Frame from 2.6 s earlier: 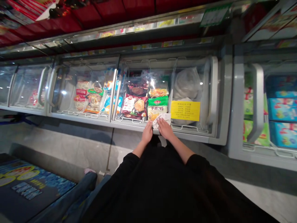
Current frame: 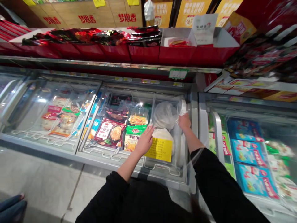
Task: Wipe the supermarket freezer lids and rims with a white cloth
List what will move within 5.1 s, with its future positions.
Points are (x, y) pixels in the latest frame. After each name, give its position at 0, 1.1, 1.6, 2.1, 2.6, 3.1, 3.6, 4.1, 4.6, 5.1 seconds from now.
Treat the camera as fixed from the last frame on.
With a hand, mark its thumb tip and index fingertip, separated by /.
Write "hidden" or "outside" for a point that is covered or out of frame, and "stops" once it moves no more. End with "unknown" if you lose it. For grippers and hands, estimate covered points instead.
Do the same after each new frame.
white cloth: (183, 109) (181, 127) (181, 124) (157, 137) (120, 134) (126, 128) (122, 111) (113, 105) (118, 124) (110, 109)
left hand: (149, 138)/(155, 127) (151, 134)/(155, 123) (141, 143)/(144, 132) (122, 143)/(125, 133) (98, 137)/(102, 131) (97, 138)/(101, 131) (96, 122)/(98, 114) (95, 119)/(94, 110) (95, 119)/(94, 110) (93, 130)/(90, 123)
right hand: (179, 115)/(184, 115) (179, 127)/(186, 123) (176, 128)/(181, 120) (151, 138)/(158, 132) (113, 138)/(117, 130) (123, 130)/(128, 123) (116, 113)/(121, 108) (107, 108)/(112, 104) (113, 128)/(115, 122) (105, 113)/(108, 107)

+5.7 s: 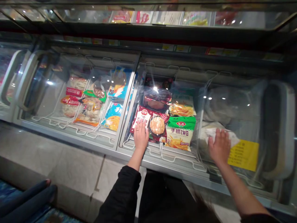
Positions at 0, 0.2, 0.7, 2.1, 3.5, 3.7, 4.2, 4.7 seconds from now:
white cloth: (221, 136) (221, 124) (164, 112) (140, 98) (225, 129) (202, 115) (153, 133) (96, 128)
left hand: (146, 129)/(145, 120) (145, 129)/(145, 120) (145, 129)/(145, 120) (117, 127)/(121, 119) (158, 136)/(157, 127) (158, 137)/(157, 127) (147, 138)/(149, 129) (89, 127)/(93, 123)
right hand: (208, 136)/(215, 128) (209, 120)/(220, 114) (158, 119)/(156, 111) (135, 107)/(133, 98) (212, 127)/(220, 119) (191, 116)/(194, 107) (151, 136)/(149, 127) (108, 128)/(109, 120)

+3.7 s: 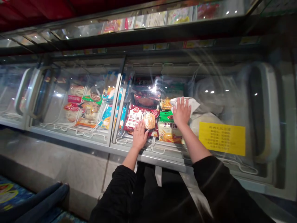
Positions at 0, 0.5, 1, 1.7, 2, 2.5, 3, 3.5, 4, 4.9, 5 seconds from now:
white cloth: (185, 105) (140, 127) (89, 127) (99, 132) (97, 120) (92, 127) (78, 127) (85, 110) (101, 128) (70, 121) (68, 120)
left hand: (147, 130)/(145, 122) (135, 132)/(137, 124) (84, 127)/(87, 123) (103, 138)/(103, 129) (99, 125)/(102, 117) (93, 132)/(97, 125) (79, 132)/(83, 125) (87, 116)/(89, 108) (100, 133)/(106, 127) (74, 126)/(77, 120) (72, 124)/(74, 118)
right hand: (175, 108)/(178, 99) (138, 130)/(138, 122) (99, 125)/(101, 119) (111, 120)/(113, 111) (111, 120)/(113, 111) (111, 119)/(113, 111) (108, 124)/(111, 115) (108, 124)/(108, 115) (110, 125)/(108, 116) (108, 124)/(109, 115) (107, 124)/(109, 115)

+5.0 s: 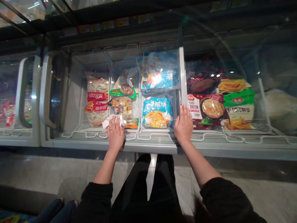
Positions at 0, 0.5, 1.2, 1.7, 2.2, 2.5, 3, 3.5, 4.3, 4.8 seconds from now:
white cloth: (114, 121) (167, 127) (146, 131) (157, 137) (154, 108) (152, 124) (150, 94) (138, 126) (155, 96) (163, 88)
left hand: (122, 127)/(121, 118) (172, 137)/(176, 127) (152, 139)/(153, 127) (161, 144)/(165, 133) (162, 115)/(163, 104) (158, 130)/(159, 120) (155, 102)/(158, 92) (142, 131)/(144, 119) (158, 105)/(164, 93) (166, 95)/(173, 82)
right hand: (179, 117)/(181, 105) (181, 119)/(181, 106) (184, 121)/(181, 107) (185, 121)/(180, 109) (185, 122)/(180, 109) (185, 122)/(180, 108) (185, 122)/(180, 109) (184, 115)/(180, 102) (180, 83)/(181, 68) (184, 87)/(187, 70)

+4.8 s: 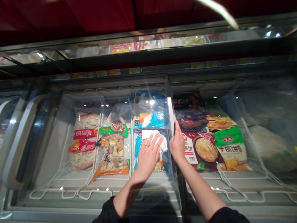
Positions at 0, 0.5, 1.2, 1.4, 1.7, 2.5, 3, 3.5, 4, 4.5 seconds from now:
white cloth: (155, 139) (163, 120) (121, 142) (158, 146) (125, 162) (81, 184) (94, 187) (48, 191) (67, 185) (28, 195)
left hand: (157, 147)/(163, 135) (166, 128)/(169, 119) (130, 147)/(127, 136) (163, 154)/(163, 142) (132, 170)/(133, 157) (85, 194)/(88, 179) (95, 197)/(98, 182) (54, 199)/(58, 184) (70, 196)/(72, 180) (36, 199)/(37, 186)
right hand: (175, 135)/(176, 120) (174, 134)/(175, 121) (170, 134)/(167, 122) (170, 134)/(167, 122) (168, 135)/(167, 124) (119, 189)/(126, 176) (108, 191)/(108, 176) (105, 192)/(101, 180) (83, 191)/(78, 178) (82, 192)/(72, 180)

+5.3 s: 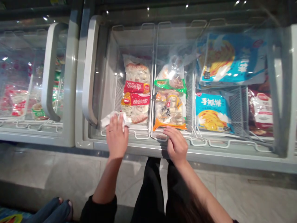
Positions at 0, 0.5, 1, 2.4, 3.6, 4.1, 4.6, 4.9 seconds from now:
white cloth: (116, 120) (138, 108) (134, 120) (113, 81) (141, 48) (114, 43) (161, 79) (157, 37)
left hand: (125, 127)/(123, 115) (145, 119)/(143, 106) (140, 127)/(140, 115) (119, 89)/(121, 78) (144, 57)/(148, 46) (122, 46)/(120, 39) (164, 88)/(171, 77) (164, 47)/(163, 36)
right hand: (172, 138)/(161, 133) (178, 136)/(170, 130) (189, 132)/(182, 124) (151, 82)/(147, 67) (158, 77)/(153, 63) (161, 76)/(158, 62) (212, 83)/(213, 72) (214, 83)/(214, 72)

